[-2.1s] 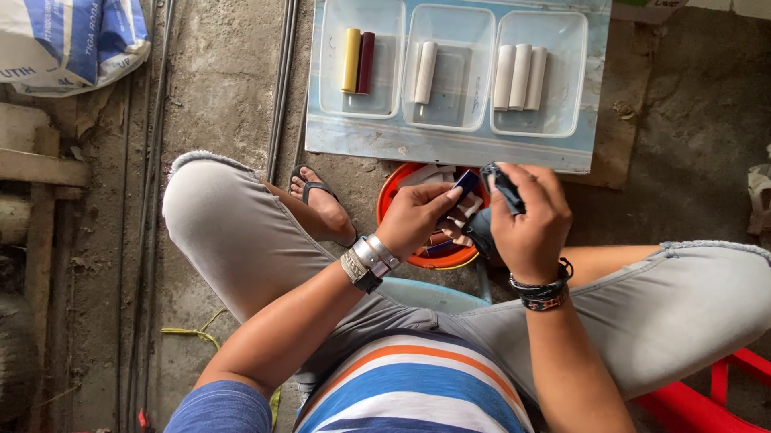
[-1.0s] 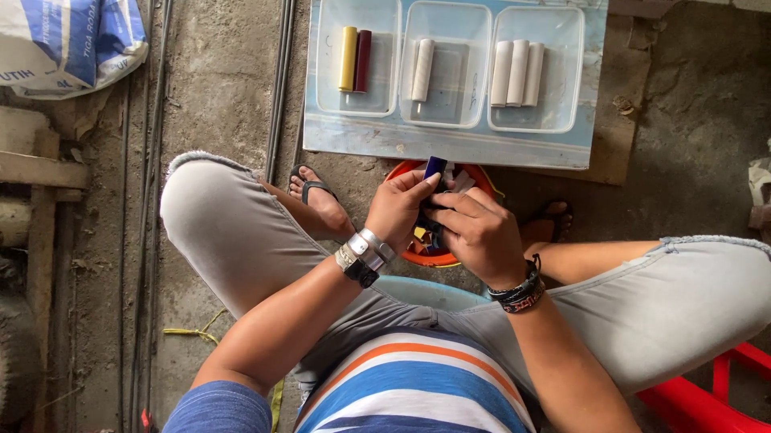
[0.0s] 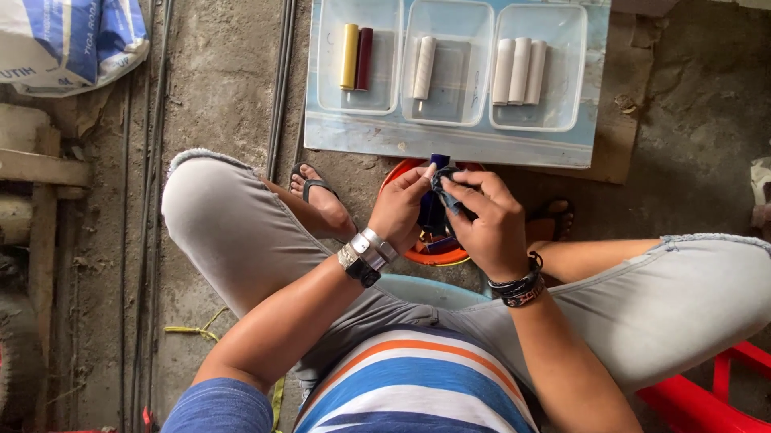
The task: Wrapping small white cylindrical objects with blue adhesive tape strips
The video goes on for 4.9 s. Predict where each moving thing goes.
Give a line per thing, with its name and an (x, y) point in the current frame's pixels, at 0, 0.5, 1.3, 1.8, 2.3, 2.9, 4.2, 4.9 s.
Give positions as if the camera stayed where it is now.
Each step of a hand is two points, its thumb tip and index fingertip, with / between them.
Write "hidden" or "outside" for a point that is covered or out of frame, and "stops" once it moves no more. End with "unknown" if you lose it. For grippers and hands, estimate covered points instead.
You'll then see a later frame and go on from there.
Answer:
dark blue plastic casing: (432, 190) (431, 188) (443, 198) (441, 199) (442, 193) stops
dark blue-grey cloth: (449, 200) (442, 234) (461, 197) (455, 204) (446, 217) (441, 227) (459, 207) (445, 226)
left hand: (432, 170)/(441, 174) (433, 164)/(439, 174) (449, 173)/(460, 174) (444, 181)/(454, 179) (438, 173)/(450, 190) (444, 182)/(449, 184) (441, 188)/(455, 180) (450, 187)/(455, 183)
right hand: (447, 200)/(442, 182) (440, 221)/(435, 209) (460, 189)/(459, 169) (454, 203)/(449, 181) (450, 216)/(439, 198) (446, 232)/(440, 228) (457, 205)/(449, 184) (450, 230)/(442, 215)

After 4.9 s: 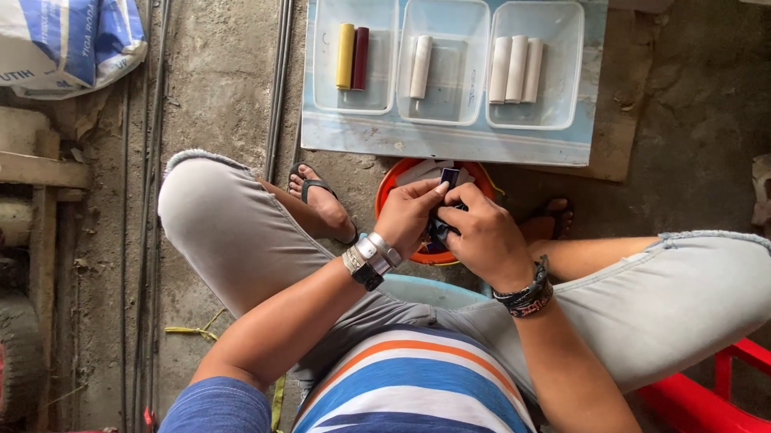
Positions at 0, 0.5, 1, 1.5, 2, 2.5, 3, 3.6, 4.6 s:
dark blue plastic casing: (445, 192) (438, 190) (436, 193) (432, 188) (430, 188) (428, 189) (431, 197) (436, 189) (438, 200)
dark blue-grey cloth: (442, 225) (438, 243) (455, 205) (442, 230) (442, 242) (442, 248) (445, 207) (439, 232) (452, 204)
left hand: (447, 186)/(452, 182) (442, 176)/(447, 173) (438, 176)/(445, 176) (429, 165)/(437, 173) (425, 162)/(436, 169) (429, 169)/(437, 162) (432, 178)/(442, 175) (435, 168)/(448, 168) (439, 175)/(457, 183)
right hand: (447, 229)/(439, 215) (440, 243)/(439, 232) (448, 191)/(449, 176) (442, 219)/(434, 207) (438, 234)/(431, 225) (435, 242)/(428, 232) (435, 197)/(436, 187) (436, 226)/(433, 215) (455, 191)/(446, 176)

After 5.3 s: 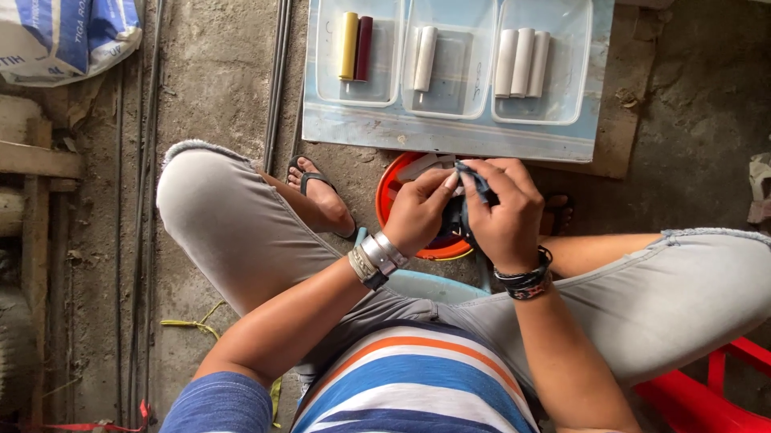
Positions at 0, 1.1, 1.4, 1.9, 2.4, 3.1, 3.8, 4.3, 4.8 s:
dark blue plastic casing: (454, 202) (445, 197) (444, 192) (443, 193) (441, 188) (437, 188) (438, 183) (450, 186) (448, 184)
dark blue-grey cloth: (472, 196) (459, 194) (454, 203) (446, 215) (472, 195) (441, 211) (448, 229) (477, 206) (475, 222)
left hand: (455, 178)/(463, 169) (448, 169)/(460, 173) (446, 167)/(458, 184) (451, 174)/(459, 178) (450, 161)/(455, 160) (444, 163)/(453, 165) (442, 163)/(451, 158) (450, 164)/(454, 158) (448, 165)/(450, 160)
right hand: (466, 174)/(467, 163) (455, 185)/(451, 170) (453, 194)/(448, 180) (457, 208)/(447, 202) (468, 182)/(468, 163) (454, 208)/(436, 199) (459, 225)/(441, 216) (467, 188)/(465, 173) (463, 205)/(455, 197)

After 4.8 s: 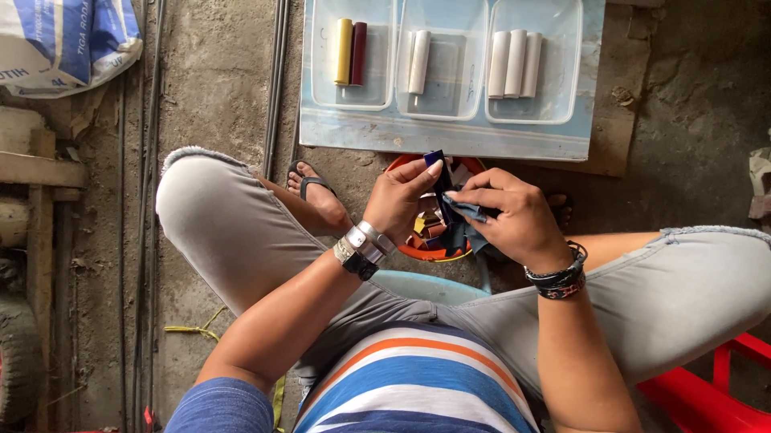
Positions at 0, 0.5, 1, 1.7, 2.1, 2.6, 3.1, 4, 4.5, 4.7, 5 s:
dark blue plastic casing: (443, 185) (440, 183) (443, 184) (439, 184) (434, 182) (433, 182) (432, 181) (446, 197) (451, 210) stops
dark blue-grey cloth: (470, 221) (470, 237) (474, 206) (457, 224) (453, 228) (460, 229) (457, 229) (463, 219) (475, 203) (477, 199) (494, 185)
left hand: (443, 166)/(445, 162) (437, 163)/(439, 160) (446, 164)/(447, 161) (440, 165)/(440, 165) (432, 160)/(435, 164) (430, 158)/(433, 164) (429, 158)/(432, 164) (444, 171)/(451, 173) (452, 181)/(462, 185) (454, 179)/(466, 181) (459, 181)/(471, 183)
right hand: (458, 206)/(450, 197) (459, 221)/(451, 212) (467, 191)/(466, 176) (465, 217)/(446, 212) (470, 225)/(441, 214) (473, 223)/(448, 220) (464, 224)/(444, 218) (464, 213)/(448, 206) (472, 197)/(458, 185) (467, 190)/(461, 179) (489, 164)/(494, 155)

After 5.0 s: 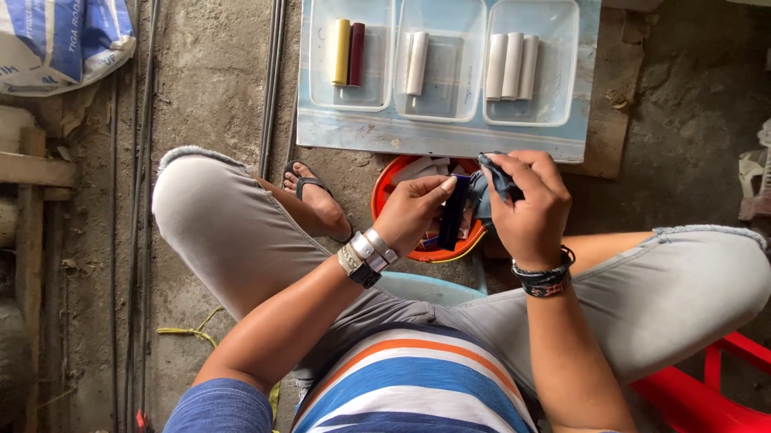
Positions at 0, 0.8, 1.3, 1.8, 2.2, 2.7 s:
dark blue plastic casing: (454, 209) (436, 201) (434, 191) (427, 183) (422, 178) (418, 163)
dark blue-grey cloth: (493, 188) (455, 202) (437, 223) (436, 236) (436, 234) (441, 220)
left hand: (458, 183)/(469, 185) (440, 174)/(455, 181) (439, 168)/(447, 165) (427, 153)/(437, 156) (423, 149)/(431, 146) (411, 139)/(416, 130)
right hand: (487, 167)/(493, 157) (456, 201)/(444, 187) (443, 217)/(430, 210) (437, 224)/(425, 222) (433, 226)/(422, 220) (441, 188)/(443, 178)

